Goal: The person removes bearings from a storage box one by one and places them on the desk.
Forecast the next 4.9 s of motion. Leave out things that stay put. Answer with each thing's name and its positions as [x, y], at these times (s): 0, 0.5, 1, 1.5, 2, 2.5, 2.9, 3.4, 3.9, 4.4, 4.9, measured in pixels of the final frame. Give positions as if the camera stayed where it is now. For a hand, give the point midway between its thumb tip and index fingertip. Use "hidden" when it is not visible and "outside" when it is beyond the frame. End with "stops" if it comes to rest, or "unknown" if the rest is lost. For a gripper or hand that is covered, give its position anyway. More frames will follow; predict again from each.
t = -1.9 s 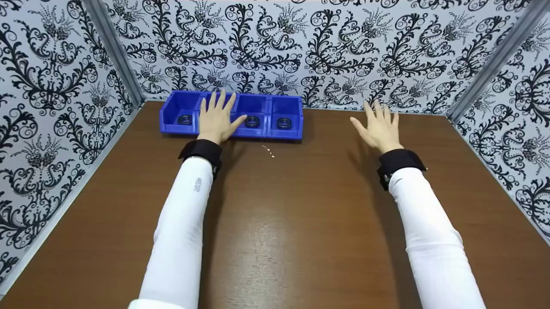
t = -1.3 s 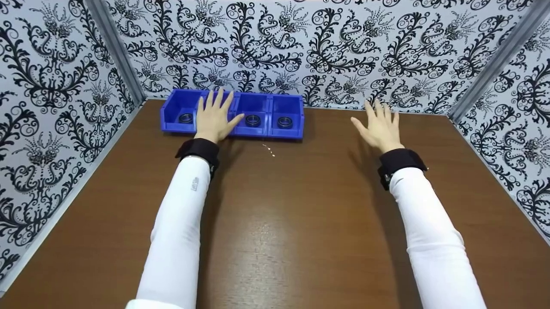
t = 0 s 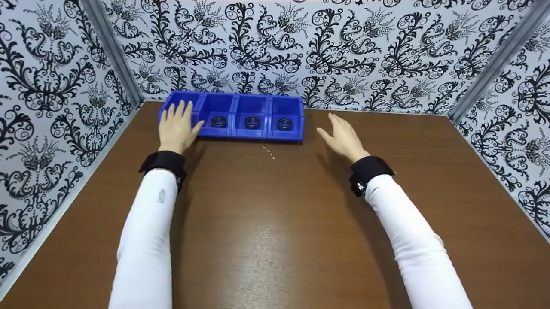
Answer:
blue four-compartment storage box: [233, 116] [233, 116] [233, 116] [233, 116] [234, 116] [235, 116] [237, 117] [241, 121] [248, 125] [257, 129] [267, 133]
left hand: [198, 114] [179, 114] [169, 112] [163, 115] [162, 119] [161, 119] [164, 118] [168, 121] [174, 125] [183, 129] [192, 133]
right hand: [327, 122] [316, 127] [310, 126] [307, 124] [302, 125] [303, 125] [306, 126] [313, 129] [321, 133] [332, 138] [344, 143]

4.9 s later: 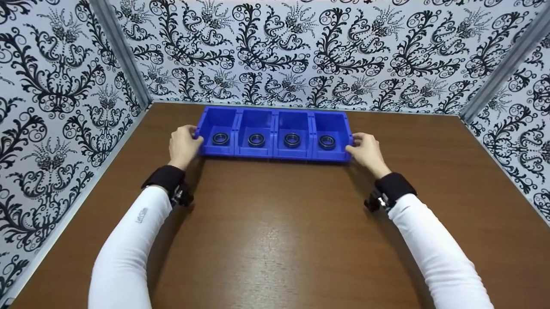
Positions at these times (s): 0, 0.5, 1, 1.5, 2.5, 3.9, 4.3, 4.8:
blue four-compartment storage box: [274, 134] [283, 139] [292, 145] [299, 151] [307, 163] [308, 170] stops
left hand: [200, 134] [208, 139] [214, 146] [220, 152] [226, 164] [224, 174] stops
right hand: [352, 144] [363, 150] [373, 157] [383, 164] [395, 176] [397, 185] stops

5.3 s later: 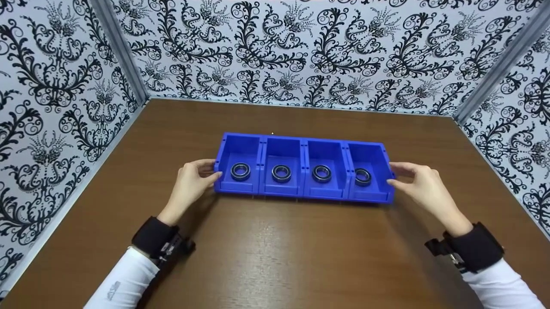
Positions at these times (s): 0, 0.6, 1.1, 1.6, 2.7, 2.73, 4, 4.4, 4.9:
black and silver ball bearing: [362, 177] [362, 177] [362, 177] [362, 175] [360, 172] [360, 172] [362, 168] [364, 167] [365, 163]
right hand: [389, 175] [369, 175] [360, 177] [358, 180] [352, 178] [352, 179] [359, 173] [360, 171] [359, 169]

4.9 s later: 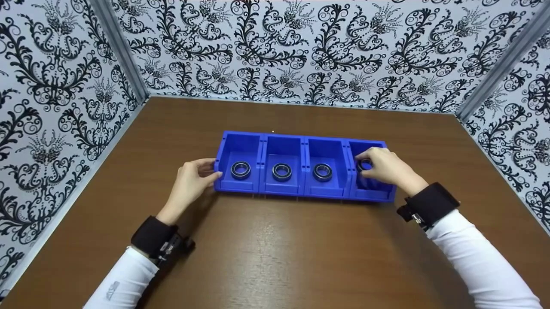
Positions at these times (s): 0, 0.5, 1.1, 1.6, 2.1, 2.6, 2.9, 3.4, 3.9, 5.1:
black and silver ball bearing: [366, 165] [368, 162] [371, 158] [372, 158] [373, 159] [376, 161] [379, 164] [381, 170] [382, 178] [386, 199]
right hand: [361, 167] [362, 165] [364, 162] [364, 161] [365, 163] [369, 164] [371, 167] [373, 174] [374, 182] [376, 204]

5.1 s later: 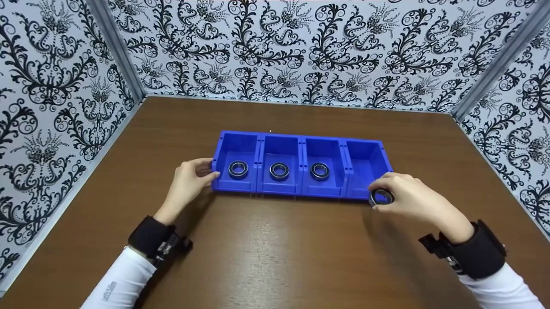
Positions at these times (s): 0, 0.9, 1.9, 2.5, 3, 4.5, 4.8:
black and silver ball bearing: [382, 197] [381, 211] [378, 225] [375, 230] stops
right hand: [372, 203] [372, 218] [370, 232] [367, 237] stops

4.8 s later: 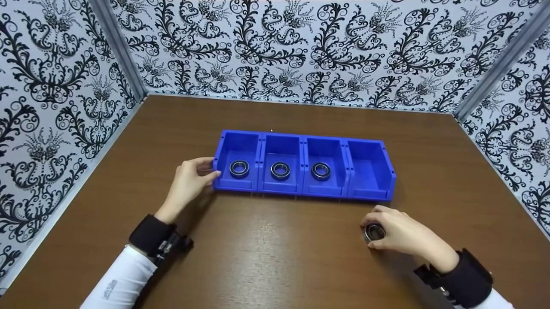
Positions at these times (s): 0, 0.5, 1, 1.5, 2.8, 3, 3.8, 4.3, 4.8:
right hand: [366, 240] [366, 235] [366, 220] [365, 203] [346, 171] [342, 168] [328, 163] [322, 165] [317, 168]

